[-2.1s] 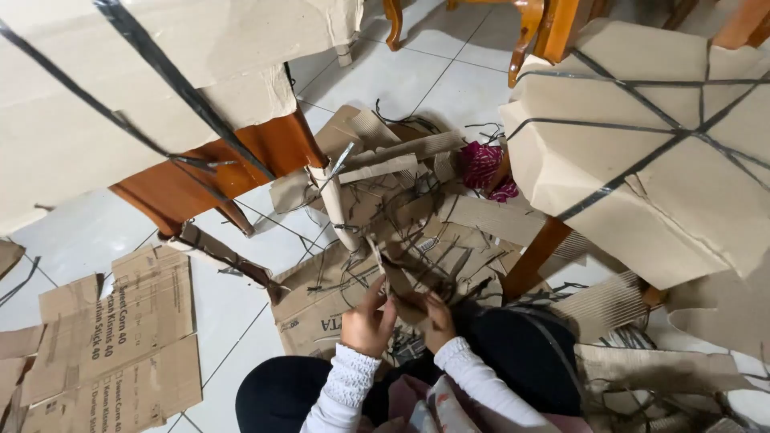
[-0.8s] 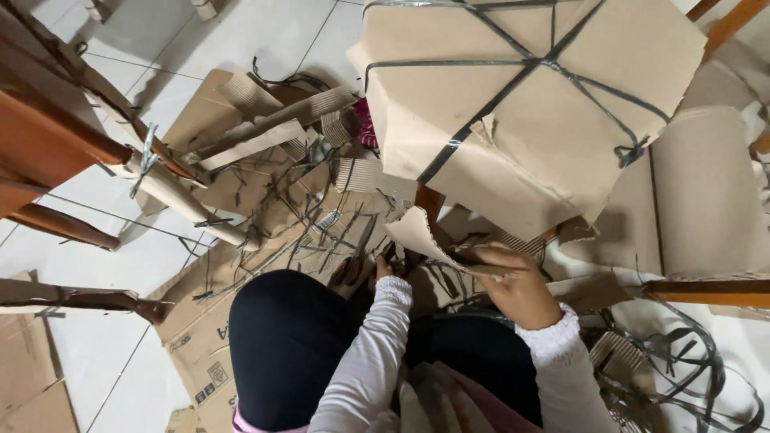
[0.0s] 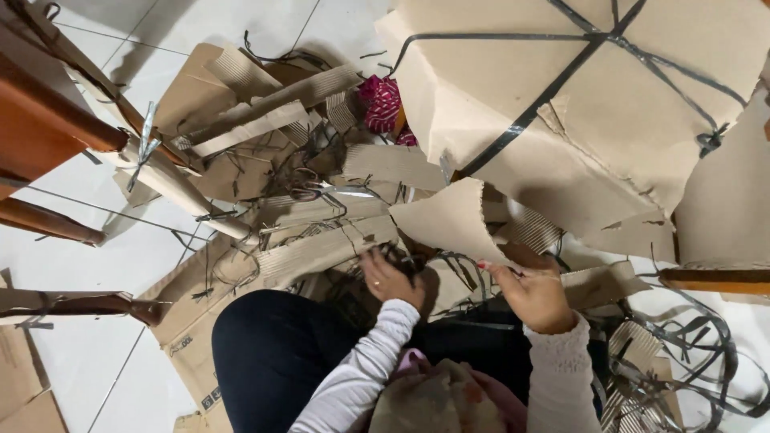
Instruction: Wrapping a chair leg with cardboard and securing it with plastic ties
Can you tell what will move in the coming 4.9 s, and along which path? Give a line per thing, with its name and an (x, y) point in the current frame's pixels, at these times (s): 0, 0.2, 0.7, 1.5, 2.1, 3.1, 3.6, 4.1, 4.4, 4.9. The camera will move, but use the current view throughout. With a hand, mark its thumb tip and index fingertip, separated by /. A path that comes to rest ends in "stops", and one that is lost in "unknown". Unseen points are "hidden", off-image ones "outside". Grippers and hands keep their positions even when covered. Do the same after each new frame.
brown cardboard sheet: (448, 220) (442, 218) (434, 206) (444, 219) (446, 204) (446, 202) (438, 212) (442, 211) (439, 209) (445, 210)
long corrugated cardboard strip: (325, 250) (325, 250) (325, 250) (325, 250) (325, 250) (297, 256) (298, 268) stops
left hand: (418, 277)/(373, 249) (444, 308)/(446, 263) (455, 321)/(456, 292) (384, 261)/(385, 263) (395, 268)/(403, 252) (397, 277)/(396, 250) (458, 333)/(473, 315) (434, 303)/(427, 295) (452, 317)/(467, 289) (421, 293)/(429, 285)
right hand: (485, 262)/(485, 254) (472, 256)/(487, 258) (477, 250)/(491, 276) (452, 243)/(464, 264) (429, 243)/(463, 224) (455, 231)/(476, 248) (431, 263)/(435, 258) (438, 245)/(456, 241) (447, 249)/(448, 247) (491, 255)/(494, 246)

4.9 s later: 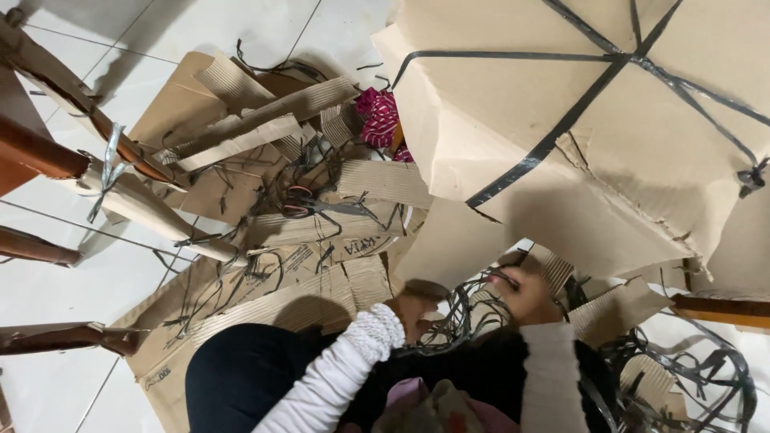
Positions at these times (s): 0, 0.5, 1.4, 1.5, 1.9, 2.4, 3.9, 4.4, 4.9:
brown cardboard sheet: (451, 244) (451, 244) (451, 244) (451, 244) (451, 244) (441, 254) (461, 232) stops
black plastic tie: (463, 295) (436, 296) (438, 271) (440, 270) (437, 289) (486, 282) (483, 281) (461, 266) (438, 251)
left hand: (423, 325)/(431, 316) (429, 300)/(443, 287) (443, 329)/(455, 298) (438, 325)/(445, 326) (390, 276)/(390, 296) (400, 323)/(402, 314) (475, 242)/(446, 214) (438, 228)/(448, 208) (432, 206)/(432, 204)
right hand: (495, 284)/(498, 273) (451, 316)/(438, 314) (444, 278)/(437, 274) (447, 275)/(441, 273) (496, 295)/(491, 290) (571, 294)/(560, 293) (497, 233)/(495, 251) (490, 220)/(481, 232) (491, 226)/(473, 227)

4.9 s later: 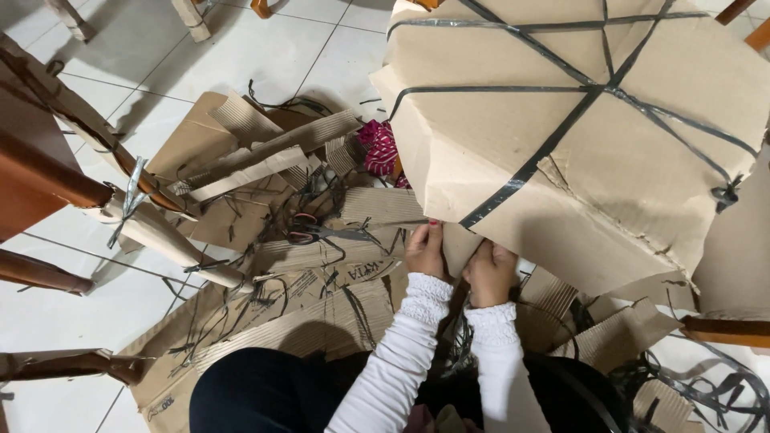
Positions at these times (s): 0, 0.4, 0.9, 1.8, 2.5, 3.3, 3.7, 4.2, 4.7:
brown cardboard sheet: (458, 249) (459, 247) (459, 237) (451, 264) (450, 243) stops
black plastic tie: (440, 265) (422, 253) (455, 262) (457, 255) (458, 263) (441, 255) (452, 250) (464, 247) (466, 257)
left hand: (435, 221)/(435, 219) (439, 249)/(446, 245) (458, 261)/(467, 252) (456, 248)/(437, 246) (457, 270)/(449, 274) (432, 245)/(442, 264) (411, 238)/(428, 262) (425, 247)/(439, 269) (459, 279)/(466, 256)
right hand: (492, 241)/(474, 241) (483, 250)/(490, 241) (452, 280)/(453, 266) (461, 259)/(452, 253) (466, 266)/(461, 262) (448, 271)/(446, 285) (476, 269)/(476, 271) (469, 269)/(472, 277) (461, 283)/(467, 276)

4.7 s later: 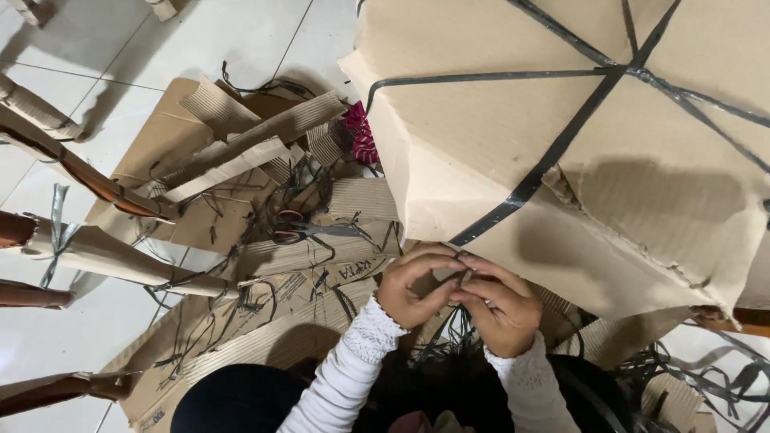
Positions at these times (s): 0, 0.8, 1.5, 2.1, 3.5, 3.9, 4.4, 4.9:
left hand: (454, 289)/(460, 265) (439, 256)/(444, 261) (436, 258)/(433, 254) (435, 277)/(418, 262) (448, 277)/(449, 262) stops
right hand: (456, 292)/(463, 286) (462, 265)/(460, 265) (455, 278)/(462, 271) (466, 281)/(463, 272) (467, 279)/(461, 268) (461, 283)/(460, 266) stops

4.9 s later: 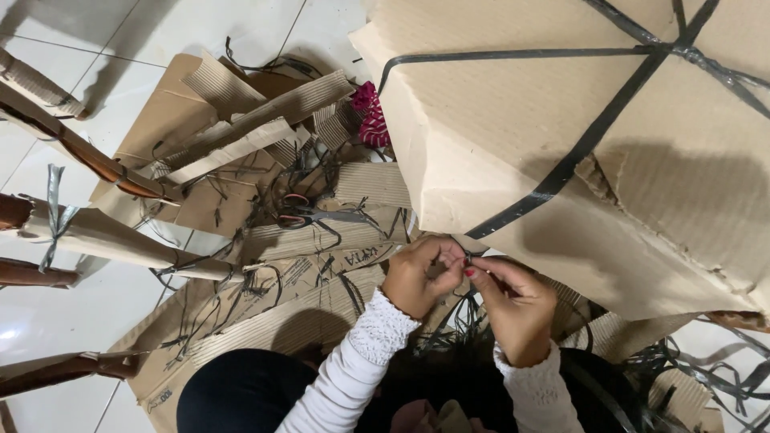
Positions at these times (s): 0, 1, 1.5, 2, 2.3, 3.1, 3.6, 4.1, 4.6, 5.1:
black plastic tie: hidden hidden (430, 339) (410, 324) (399, 315) (438, 320) (447, 307) (496, 270) (503, 260) (466, 246)
left hand: (460, 270)/(459, 254) (449, 248)/(437, 244) (388, 392)/(377, 367) (392, 362)/(373, 361) (392, 320)/(379, 316) (413, 295)/(412, 304) (406, 277)/(412, 290) (413, 294)/(416, 288) (406, 297)/(408, 279) (406, 253)/(395, 235)
right hand: (471, 277)/(476, 261) (488, 277)/(492, 273) (444, 346)/(444, 339) (385, 349)/(396, 342) (397, 335)/(407, 350) (475, 361)/(480, 366) (504, 348)/(505, 359) (574, 290)/(576, 273) (600, 305)/(602, 306) (487, 256)/(489, 257)

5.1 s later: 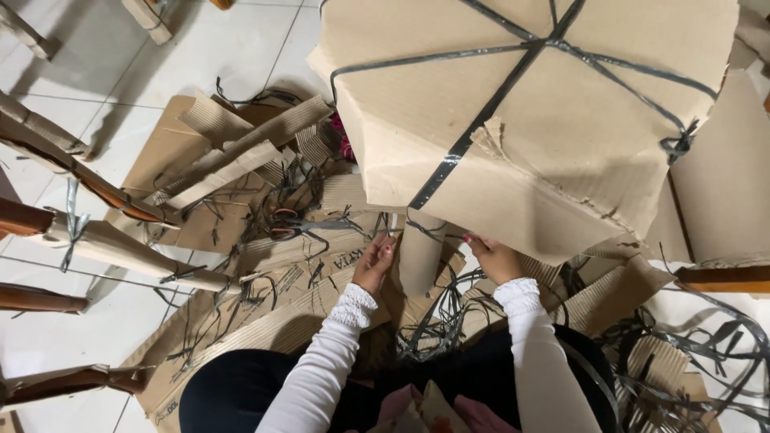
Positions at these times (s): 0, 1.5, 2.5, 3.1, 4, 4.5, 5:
black plastic tie: (445, 236) (426, 265) (424, 293) (416, 303) (410, 292) stops
left hand: (390, 245)/(381, 231) (419, 263)/(423, 263) (394, 288)/(387, 273) (412, 309)/(414, 304) (404, 299)/(383, 273) (404, 301)/(380, 272) (405, 298)/(374, 262)
right hand: (465, 243)/(469, 245) (433, 266)/(426, 262) (458, 306)/(458, 308) (407, 321)/(407, 320) (417, 289)/(417, 288) (416, 292)/(415, 286) (411, 293)/(410, 288)

